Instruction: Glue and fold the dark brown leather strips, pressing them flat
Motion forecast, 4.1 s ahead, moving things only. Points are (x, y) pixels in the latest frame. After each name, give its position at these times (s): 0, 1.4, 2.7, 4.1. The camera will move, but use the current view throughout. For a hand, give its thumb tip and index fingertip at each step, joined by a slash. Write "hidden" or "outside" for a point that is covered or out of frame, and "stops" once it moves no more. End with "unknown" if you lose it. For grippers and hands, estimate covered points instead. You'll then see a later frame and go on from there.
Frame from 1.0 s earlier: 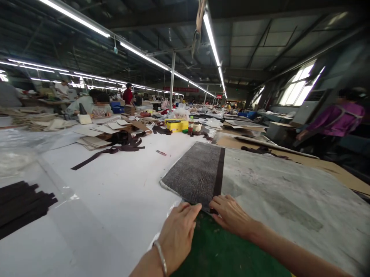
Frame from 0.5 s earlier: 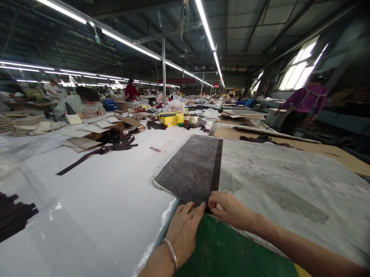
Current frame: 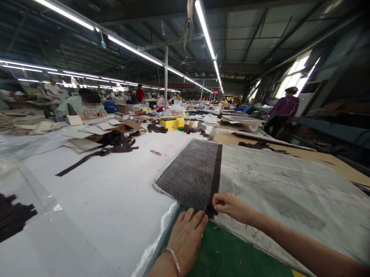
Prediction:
dark brown leather strip: (216, 174) hidden outside hidden
left hand: (200, 231)/(209, 217) (138, 216)/(138, 195) unknown

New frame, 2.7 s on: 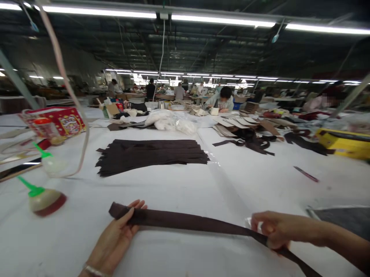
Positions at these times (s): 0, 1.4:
dark brown leather strip: (205, 225) (145, 230)
left hand: (136, 210)/(140, 202) (103, 235)/(103, 221)
right hand: (279, 245)/(260, 236) (143, 228)/(135, 218)

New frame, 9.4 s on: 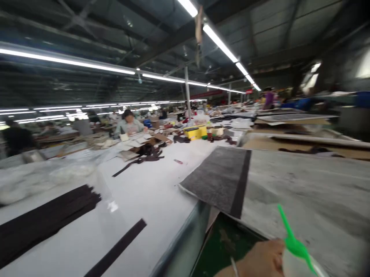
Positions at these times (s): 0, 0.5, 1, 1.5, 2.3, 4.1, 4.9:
clear squeeze bottle with green nozzle: (301, 262) outside outside hidden hidden hidden hidden

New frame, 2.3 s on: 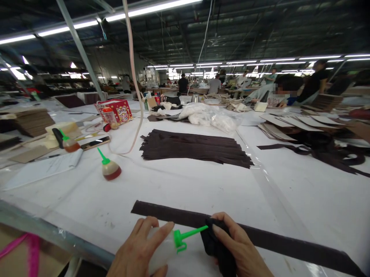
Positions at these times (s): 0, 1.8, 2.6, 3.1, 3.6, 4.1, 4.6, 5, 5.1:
clear squeeze bottle with green nozzle: (162, 249) (157, 231) (141, 178) stops
black wiping cloth: (217, 243) (210, 243) (193, 205) (137, 201) (136, 200) (142, 192) (136, 197) (136, 197) (140, 191)
left hand: (152, 263)/(173, 226) (141, 249)/(171, 218) (143, 180)/(139, 167) (132, 220)/(141, 208) stops
right hand: (211, 221)/(211, 224) (203, 224)/(203, 227) (179, 205)/(182, 204) (141, 200)/(138, 204) (141, 192)/(139, 197) (144, 191)/(142, 195) (141, 195)/(138, 196) (142, 193)/(139, 195) (142, 192)/(139, 194)

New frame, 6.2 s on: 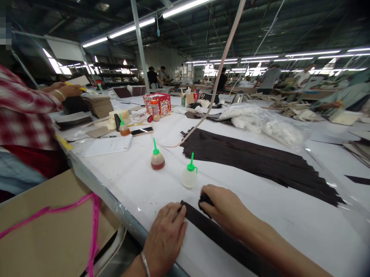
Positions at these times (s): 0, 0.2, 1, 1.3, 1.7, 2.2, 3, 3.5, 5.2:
black wiping cloth: (205, 202) (189, 204) (231, 234) (211, 220) (282, 254) (232, 237) (243, 252) (257, 261) outside
left hand: (184, 222)/(189, 208) (183, 223)/(188, 209) (186, 224)/(191, 210) (186, 224)/(190, 213) (186, 224)/(190, 211) (186, 225)/(190, 212) (231, 262)/(235, 248) (225, 262)/(232, 247) unknown
right hand: (208, 204)/(207, 207) (190, 202)/(189, 203) (237, 240)/(231, 239) (214, 221)/(213, 221) (277, 251)/(272, 254) (242, 239)/(233, 238) (256, 260)/(248, 261) (264, 267)/(264, 270) outside

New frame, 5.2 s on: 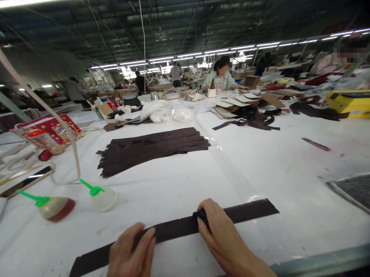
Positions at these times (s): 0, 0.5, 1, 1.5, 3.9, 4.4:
black wiping cloth: (202, 216) (246, 201) (256, 200) (219, 205) (313, 202) (319, 201)
right hand: (202, 218)/(198, 218) (240, 201)/(240, 203) (248, 201)/(249, 203) (221, 205)/(221, 205) (301, 200)/(303, 204) (309, 197)/(311, 200)

